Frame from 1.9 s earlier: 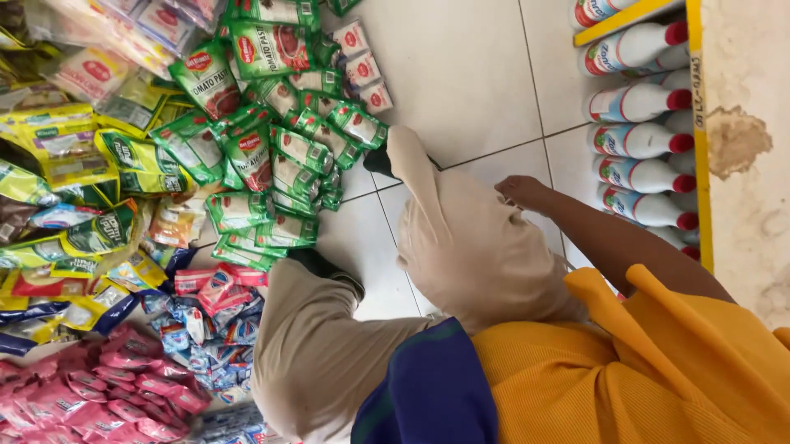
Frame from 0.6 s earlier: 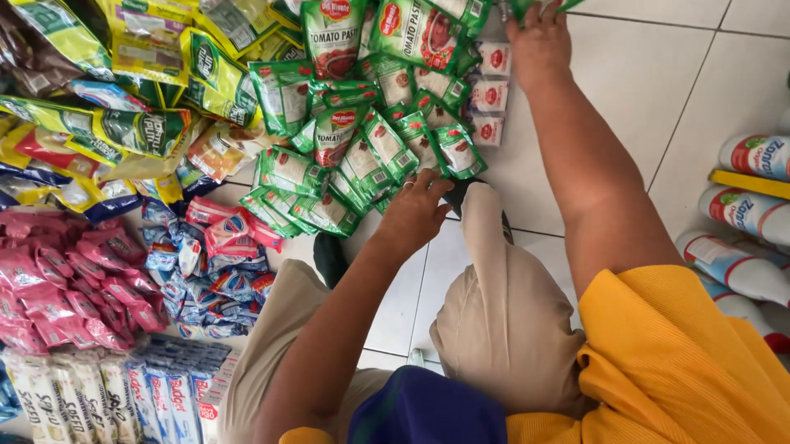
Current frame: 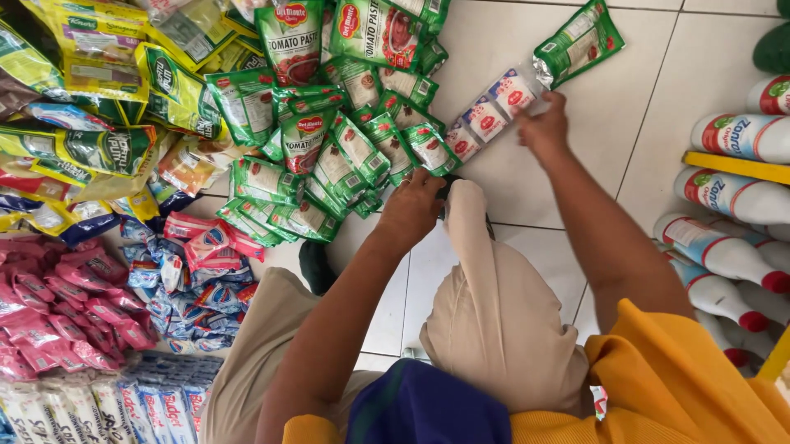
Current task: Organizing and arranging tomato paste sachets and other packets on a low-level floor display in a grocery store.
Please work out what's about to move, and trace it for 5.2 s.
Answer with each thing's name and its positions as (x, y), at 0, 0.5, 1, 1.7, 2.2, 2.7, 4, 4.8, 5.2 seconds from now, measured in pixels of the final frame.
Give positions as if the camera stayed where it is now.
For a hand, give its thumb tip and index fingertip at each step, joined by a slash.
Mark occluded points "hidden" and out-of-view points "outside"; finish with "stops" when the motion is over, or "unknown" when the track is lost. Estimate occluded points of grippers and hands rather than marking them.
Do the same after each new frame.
Ajinomoto three-packet strip: (488, 117) (456, 93) (494, 79) (417, 43) (366, 18) (368, 12) outside stops
green tomato paste sachet: (578, 44) (578, 44) (578, 44) (578, 44) (557, 51) (520, 93) (530, 123) (607, 88) (608, 88)
green tomato paste sachet: (431, 148) (431, 148) (431, 148) (431, 148) (431, 148) (431, 148) (431, 148) (453, 159) (512, 123)
left hand: (440, 207)/(442, 185) (433, 213)/(439, 193) (427, 209)/(428, 192) (424, 169)/(418, 146) (454, 148)/(460, 117) (387, 83)/(407, 44) (494, 142)/(489, 114) (436, 150)/(450, 147) (490, 148)/(505, 143)
right hand: (517, 109)/(542, 93) (447, 126)/(473, 108) (504, 96)/(531, 69) (413, 112)/(413, 101) (532, 87)/(555, 59) (499, 133)/(526, 100) (503, 151)/(513, 130) (570, 107)/(596, 91) (570, 111)/(592, 90)

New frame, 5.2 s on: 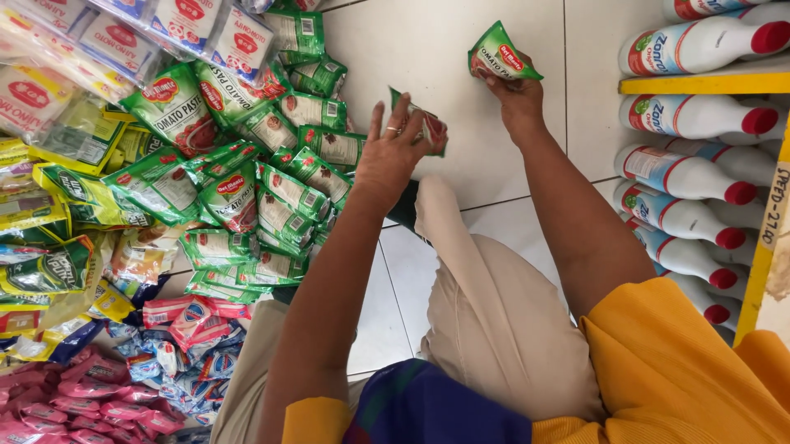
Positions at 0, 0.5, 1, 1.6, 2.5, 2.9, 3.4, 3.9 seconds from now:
green tomato paste sachet: (502, 55) (503, 58) (508, 9) (508, 9) (508, 9) (508, 9) (508, 9) (484, 23)
green tomato paste sachet: (420, 123) (407, 132) (439, 130) (488, 94) (547, 27) (532, 28) (541, 31) (533, 19)
left hand: (408, 156)/(421, 146) (405, 145)/(387, 112) (424, 141)/(436, 129) (432, 153)/(428, 122) (409, 159)/(407, 129) (408, 162)/(403, 133) (407, 164)/(401, 139) (406, 169)/(402, 146)
right hand: (485, 80)/(500, 52) (488, 82)/(501, 58) (487, 144)/(500, 108) (473, 109)/(494, 88) (531, 44)/(542, 16) (528, 28)/outside (529, 42)/(584, 18) (506, 72)/(482, 43)

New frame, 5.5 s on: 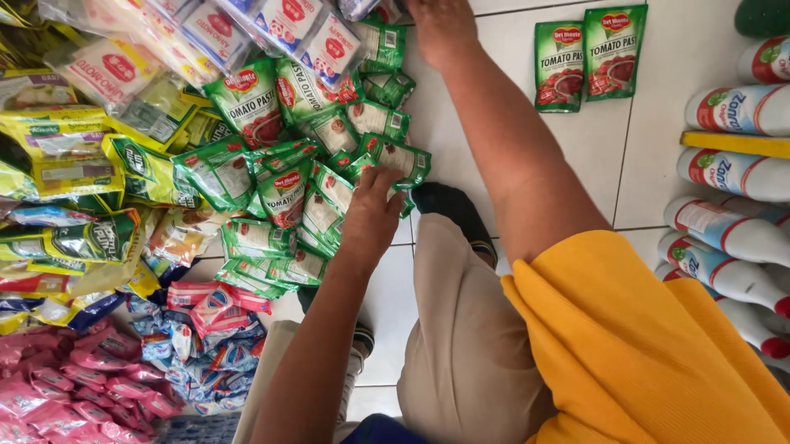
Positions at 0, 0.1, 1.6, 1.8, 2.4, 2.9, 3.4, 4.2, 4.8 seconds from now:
green tomato paste sachet: (396, 160) (396, 160) (442, 186) (456, 172) (490, 159) (554, 170) (637, 16) (662, 21) (640, 17)
green tomato paste sachet: hidden hidden (485, 146) (486, 148) (513, 161) (552, 209) (544, 61) (573, 20) (566, 20)
left hand: (402, 194)/(399, 171) (401, 194)/(399, 172) (418, 185)/(429, 187) (426, 163)/(437, 153) (488, 198)/(467, 152) (515, 192)/(505, 147) (510, 147)/(486, 113) (485, 164)/(472, 133) (484, 171)/(475, 139)

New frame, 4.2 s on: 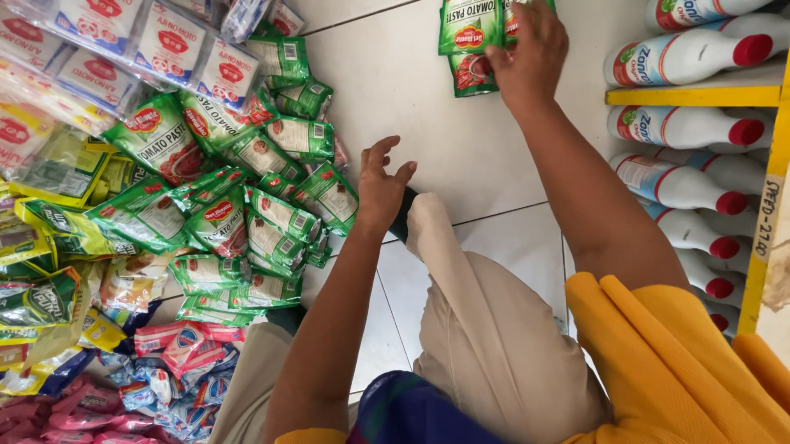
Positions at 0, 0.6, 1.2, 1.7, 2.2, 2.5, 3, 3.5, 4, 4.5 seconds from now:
green tomato paste sachet: (525, 15) (514, 13) (478, 39) (478, 54) stops
green tomato paste sachet: (470, 22) (465, 23) (445, 43) (457, 45) stops
green tomato paste sachet: (300, 137) (300, 137) (300, 137) (306, 153) (315, 162) (353, 158) (393, 132) (405, 128) (408, 147) (418, 161)
green tomato paste sachet: (302, 100) (302, 100) (302, 100) (302, 100) (302, 100) (302, 100) (299, 111) (334, 142) (374, 157) (381, 180)
left hand: (414, 166)/(397, 139) (415, 173)/(401, 145) (326, 192)/(316, 165) (319, 180)/(290, 151) (323, 160)/(299, 151) (349, 173)/(336, 148) (318, 154)/(309, 107) (351, 190)/(357, 158) (395, 174)/(357, 150) (380, 178)/(386, 170)
right hand: (496, 47)/(522, 13) (507, 23)/outside (438, 88)/(441, 61) (330, 166)/(332, 136) (350, 190)/(342, 173) (365, 179)/(369, 149) (390, 152)/(402, 141) (400, 150)/(416, 139) (413, 170)/(415, 152) (432, 184)/(425, 161)

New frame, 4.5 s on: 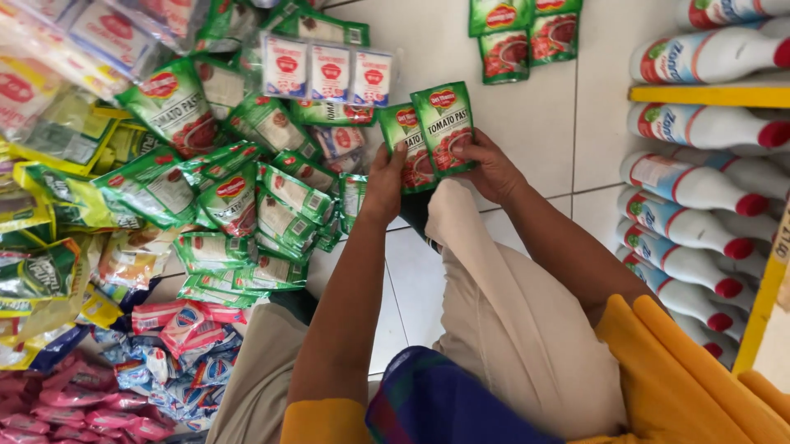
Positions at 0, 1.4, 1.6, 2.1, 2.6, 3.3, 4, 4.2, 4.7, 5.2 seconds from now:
Ajinomoto three-packet strip: (328, 72) (328, 72) (328, 72) (328, 72) (328, 72) (351, 82) hidden hidden hidden hidden
green tomato paste sachet: (444, 127) (562, 92) stops
green tomato paste sachet: (405, 146) (516, 116) stops
green tomato paste sachet: (353, 202) (353, 202) (353, 202) (374, 199) (384, 182) (406, 146) (410, 123) (401, 104) (416, 91) (442, 130)
green tomato paste sachet: (333, 111) (333, 111) (333, 111) (333, 111) (333, 111) (333, 111) (333, 111) (336, 94) (354, 99) (405, 125)
left hand: (404, 142)/(409, 137) (463, 185)/(462, 158) (460, 191)/(462, 164) (423, 197)/(419, 172) (370, 203)/(378, 185) (313, 113)/(284, 52) (203, 60)/(167, 49) (313, 99)/(276, 65) (353, 112)/(334, 81) (409, 125)/(402, 115)
right hand: (457, 152)/(450, 130) (514, 165)/(536, 116) (516, 171)/(531, 119) (503, 170)/(510, 125) (373, 164)/(364, 160) (407, 146)/(402, 137) (414, 128)/(415, 125) (409, 117)/(415, 110) (418, 125)/(427, 94) (456, 157)/(448, 117)

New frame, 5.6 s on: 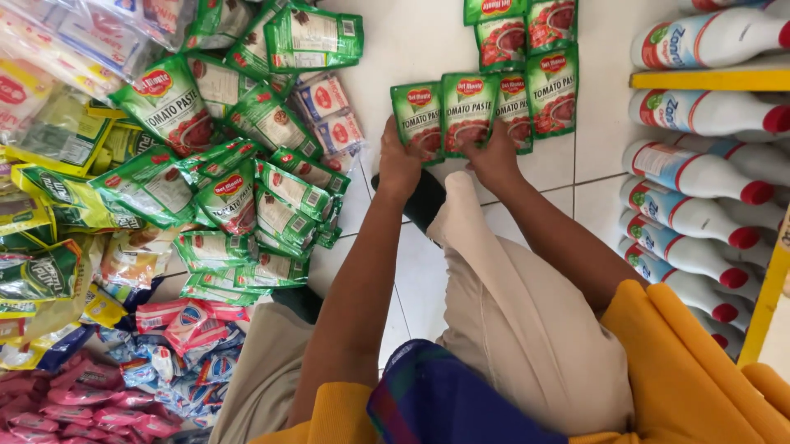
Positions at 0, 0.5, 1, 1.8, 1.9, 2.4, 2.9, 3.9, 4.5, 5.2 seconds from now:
green tomato paste sachet: (470, 113) (471, 113) (440, 118) (415, 125) stops
green tomato paste sachet: (418, 121) (424, 115) (406, 111) (369, 138) (358, 140) (393, 132) stops
green tomato paste sachet: (315, 38) (315, 38) (315, 38) (315, 38) (315, 38) (315, 38) (302, 111) (290, 132) (340, 148) (388, 38)
green tomato paste sachet: (255, 49) (255, 49) (255, 49) (255, 49) (255, 49) (255, 49) (255, 49) (346, 69) (356, 138) (414, 44)
left hand: (419, 140)/(395, 113) (440, 160)/(417, 131) (376, 191)/(365, 167) (332, 179)/(316, 156) (339, 176)/(327, 152) (349, 164)/(338, 143) (292, 127)/(289, 114) (293, 150)/(273, 139) (341, 159)/(323, 133) (400, 123)/(378, 79)
right hand: (462, 141)/(479, 121) (464, 147)/(499, 92) (418, 154)/(414, 119) (332, 68)/(336, 18) (342, 99)/(345, 62) (354, 89)/(348, 59) (312, 137)/(301, 118) (333, 85)/(346, 57) (345, 164)/(331, 130) (390, 70)/(400, 27)

